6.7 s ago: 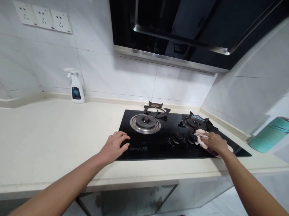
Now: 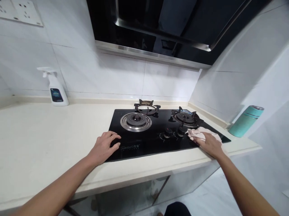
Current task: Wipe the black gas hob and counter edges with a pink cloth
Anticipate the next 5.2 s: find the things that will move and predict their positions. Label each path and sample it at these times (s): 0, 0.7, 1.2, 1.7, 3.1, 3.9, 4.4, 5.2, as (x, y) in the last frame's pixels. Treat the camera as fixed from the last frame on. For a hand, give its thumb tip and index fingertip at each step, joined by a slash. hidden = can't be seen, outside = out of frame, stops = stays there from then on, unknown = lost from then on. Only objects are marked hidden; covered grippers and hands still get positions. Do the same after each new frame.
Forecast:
pink cloth: (204, 134) (148, 158) hidden hidden (120, 173) (131, 180) (82, 189) (135, 179)
left hand: (119, 142)/(121, 139) (119, 142)/(120, 138) (119, 142)/(120, 138) (119, 142)/(121, 139) (130, 192)/(130, 167) (143, 190)/(144, 167) (94, 201)/(97, 173) (149, 189)/(150, 165)
right hand: (195, 139)/(198, 135) (139, 175)/(143, 159) unknown

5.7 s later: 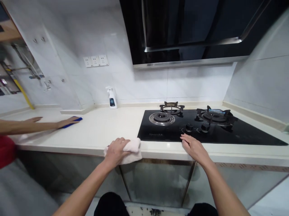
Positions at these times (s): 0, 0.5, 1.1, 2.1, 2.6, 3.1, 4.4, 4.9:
pink cloth: (127, 151) (128, 119) (146, 135) (150, 122) (137, 133) (170, 127) (143, 126) (148, 108)
left hand: (133, 150)/(132, 142) (132, 125)/(130, 118) (141, 139)/(140, 128) (128, 138)/(128, 132) (125, 135)/(126, 131) (126, 135)/(127, 134) (150, 127)/(149, 122) (151, 108)/(149, 104)
right hand: (183, 141)/(179, 138) (183, 141)/(180, 139) (147, 141)/(142, 136) (147, 125)/(147, 120) (138, 136)/(135, 132) (169, 129)/(170, 125) (178, 146)/(176, 140) unknown

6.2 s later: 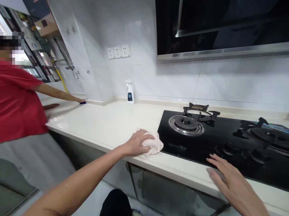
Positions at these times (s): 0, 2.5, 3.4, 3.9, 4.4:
pink cloth: (150, 143) (154, 125) (162, 136) (194, 144) (214, 130)
left hand: (147, 149)/(154, 140) (160, 124)/(161, 119) (168, 136)/(169, 129) (205, 148)/(207, 140) (227, 129)/(225, 128)

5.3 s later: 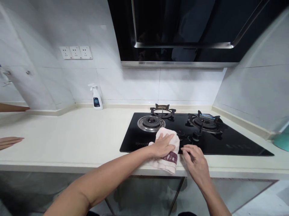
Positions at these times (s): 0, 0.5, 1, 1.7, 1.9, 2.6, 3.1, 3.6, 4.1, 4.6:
pink cloth: (165, 150) (167, 153) (209, 156) (213, 151) (209, 159) (183, 131) (184, 132) (191, 141) (159, 134) (169, 123)
left hand: (174, 147)/(174, 135) (141, 150)/(143, 147) (138, 154)/(141, 148) (138, 154)/(141, 148) (138, 154)/(141, 147) (138, 153)/(141, 147) (138, 153)/(141, 147) (138, 154)/(141, 148) stops
right hand: (182, 152)/(179, 151) (160, 149)/(160, 146) (206, 149)/(205, 144) (209, 143)/(208, 138) (205, 151)/(203, 146) (183, 124)/(184, 121) (183, 140)/(181, 128) (192, 149)/(190, 137) (162, 141)/(160, 133) (169, 122)/(171, 120)

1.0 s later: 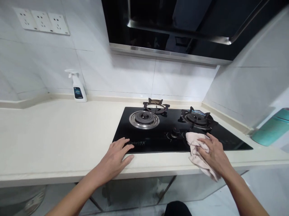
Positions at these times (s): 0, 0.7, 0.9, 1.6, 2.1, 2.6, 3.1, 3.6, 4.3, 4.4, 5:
pink cloth: (201, 152) (204, 147) (202, 155) (177, 128) (178, 129) (186, 139) (154, 131) (163, 119) (171, 120) (165, 121) (145, 141)
right hand: (199, 146)/(198, 141) (201, 139)/(199, 135) (198, 148)/(196, 143) (177, 121)/(178, 118) (177, 137)/(175, 125) (186, 147)/(185, 135) (157, 139)/(154, 131) (163, 119)/(164, 116) (168, 121)/(170, 118) (164, 123)/(165, 122) (139, 145)/(143, 138)

